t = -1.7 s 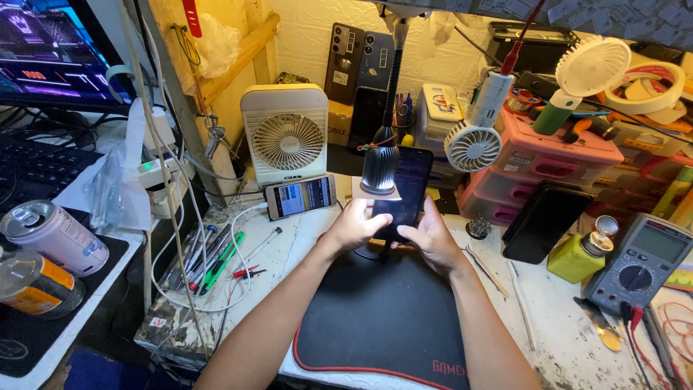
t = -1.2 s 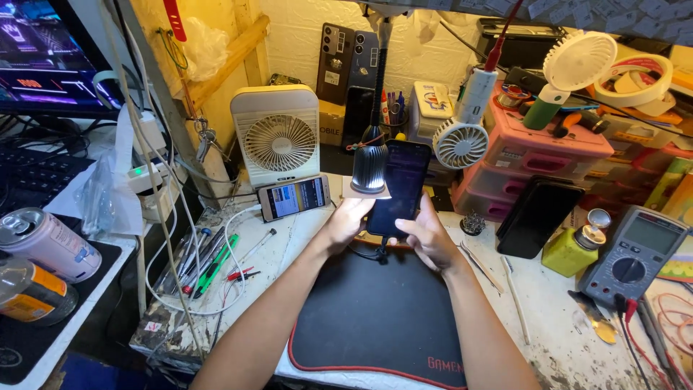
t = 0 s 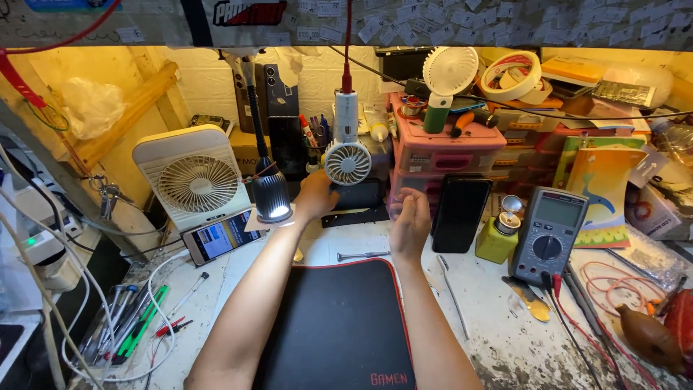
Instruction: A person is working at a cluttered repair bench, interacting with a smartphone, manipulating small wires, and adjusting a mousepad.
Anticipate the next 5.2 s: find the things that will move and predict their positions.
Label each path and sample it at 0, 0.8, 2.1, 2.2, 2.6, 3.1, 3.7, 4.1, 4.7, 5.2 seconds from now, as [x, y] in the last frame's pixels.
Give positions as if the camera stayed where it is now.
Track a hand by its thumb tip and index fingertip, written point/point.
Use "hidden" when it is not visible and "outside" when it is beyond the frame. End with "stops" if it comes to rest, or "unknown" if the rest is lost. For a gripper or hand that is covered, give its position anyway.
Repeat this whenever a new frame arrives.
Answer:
small silver screwdriver: [362, 256] [362, 256] [362, 256] [362, 256] [362, 256] [362, 256] [379, 256] [350, 271] [331, 294] [331, 294]
left hand: [338, 190]/[342, 184] [333, 194]/[333, 179] [439, 204]/[435, 203] [430, 206]/[437, 199] [441, 200]/[436, 196] [438, 196]/[439, 185] [374, 256]/[372, 250] [343, 281]/[337, 276] [363, 194]/[354, 172] [365, 193]/[350, 172]
right hand: [410, 200]/[399, 193] [457, 197]/[471, 188] [437, 213]/[493, 181] [433, 213]/[489, 180] [437, 207]/[496, 176] [438, 216]/[483, 175] [423, 204]/[428, 197] [384, 268]/[388, 262] [374, 273]/[381, 272] [374, 271]/[379, 271]

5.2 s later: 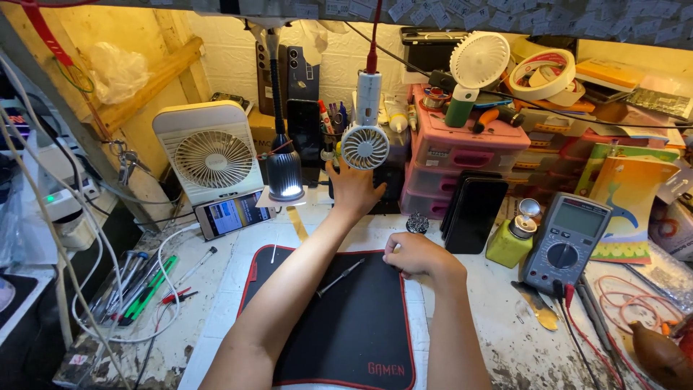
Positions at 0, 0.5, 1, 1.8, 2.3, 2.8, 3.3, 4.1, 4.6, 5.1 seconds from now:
small silver screwdriver: [340, 277] [340, 277] [350, 263] [346, 244] [336, 230] [339, 247] [338, 251] [325, 218] [144, 258] hidden
metal tweezers: [433, 265] [433, 265] [416, 250] [336, 221] [337, 219] [345, 225] [342, 231] [327, 209] [144, 254] hidden
left hand: [382, 181]/[369, 158] [367, 206]/[363, 196] [351, 267]/[348, 267] [344, 228]/[346, 226] [336, 224]/[343, 223] [346, 229]/[344, 231] [346, 223]/[344, 231] [329, 219]/[333, 229] [146, 261]/[152, 266] [146, 282]/[151, 282]
right hand: [386, 257]/[390, 258] [407, 261]/[410, 255] [408, 260]/[413, 249] [344, 241]/[345, 225] [343, 218]/[343, 212] [356, 201]/[359, 209] [345, 212]/[340, 217] [369, 201]/[349, 206] [347, 219]/[340, 226] [347, 226]/[339, 228]

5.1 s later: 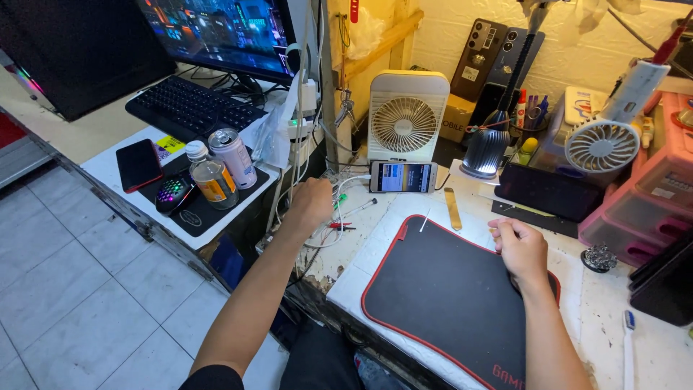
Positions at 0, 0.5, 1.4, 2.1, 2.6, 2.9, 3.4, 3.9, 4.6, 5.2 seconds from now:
white cotton swab: [424, 221] [424, 221] [424, 221] [424, 221] [424, 221] [424, 221] [442, 212] [462, 202] [471, 205] [519, 206]
left hand: [324, 204]/[326, 205] [324, 206]/[327, 208] [329, 199]/[331, 199] [323, 198]/[327, 201] [347, 187]/[345, 193] [434, 204]/[412, 212] [423, 218]/[421, 215] [457, 205]/[460, 204] [470, 207]/[474, 202] [463, 207]/[467, 204]
right hand: [503, 224]/[493, 223] [499, 226]/[490, 223] [496, 226]/[488, 223] [495, 227]/[487, 224] [491, 225]/[483, 225] [492, 226]/[483, 226] [489, 225]/[482, 225] [486, 222]/[479, 223] [472, 217]/[473, 211] [522, 219]/[520, 210]

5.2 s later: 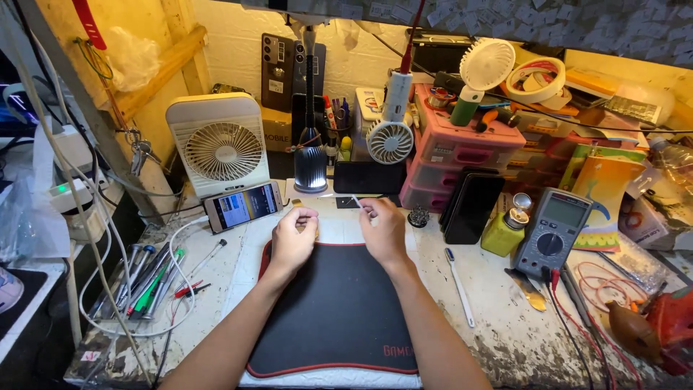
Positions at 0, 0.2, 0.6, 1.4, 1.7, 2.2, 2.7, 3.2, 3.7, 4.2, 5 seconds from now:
white cotton swab: [357, 203] [377, 198] hidden hidden hidden hidden hidden hidden hidden hidden hidden
white handheld fan with green handle: [481, 78] [481, 78] [481, 78] [481, 78] [481, 78] [476, 86] [473, 88] [470, 84] [461, 79] [495, 80] [495, 78]
right hand: [363, 212]/[359, 205] [386, 205]/[381, 199] [375, 151]/[378, 140] [362, 119]/[363, 117] [408, 128]/[408, 123] [473, 108]/[521, 77] [468, 101]/[510, 78] [466, 105]/[494, 86] [464, 89]/[487, 73] [494, 80]/[513, 78] [505, 87]/[513, 88]

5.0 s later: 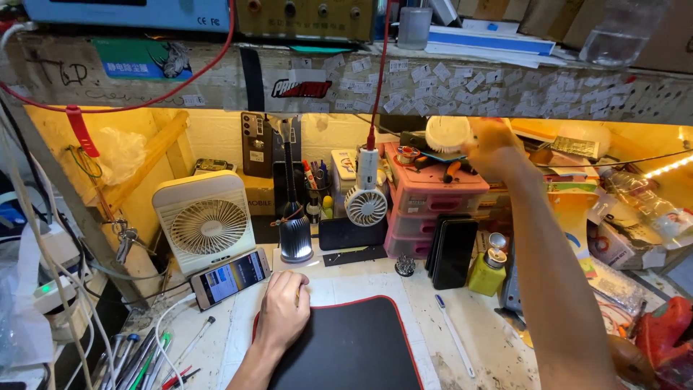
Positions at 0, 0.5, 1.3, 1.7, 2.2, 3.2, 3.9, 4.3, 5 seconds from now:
white handheld fan with green handle: [455, 135] outside hidden hidden hidden hidden hidden hidden hidden
white toothbrush: [455, 336] [455, 336] [455, 336] [455, 336] [444, 334] [249, 273] hidden hidden hidden
black mousepad with red edge: [336, 353] [336, 353] [336, 353] [336, 353] [336, 353] [336, 353] [336, 353] [336, 353] [332, 382]
left hand: [301, 286]/[306, 287] [303, 290]/[308, 289] [303, 292]/[307, 291] [300, 295]/[304, 296] [303, 296]/[308, 296] [251, 275]/[261, 266] [136, 368]/[153, 374] [183, 332]/[181, 327] [255, 382]/[248, 365]
right hand: [464, 144]/[471, 143] [566, 23]/outside [532, 60]/[515, 33] [487, 279]/[469, 264] [449, 341]/[449, 339] [354, 373]/[344, 376] [352, 385]/[345, 388] [353, 386]/outside [413, 380]/[413, 365]

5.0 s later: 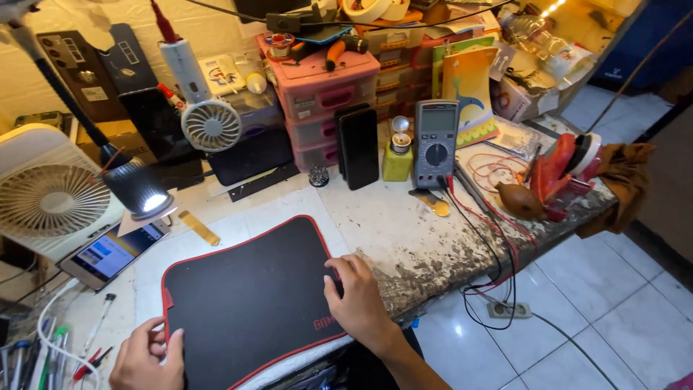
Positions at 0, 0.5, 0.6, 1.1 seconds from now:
left hand: [177, 332]/[163, 320] [165, 334]/[152, 331] [164, 334]/[152, 330] [155, 335]/[151, 333]
right hand: [327, 278]/[326, 266] [351, 266]/[347, 253] [379, 247]/[377, 236] [420, 215]/[419, 217]

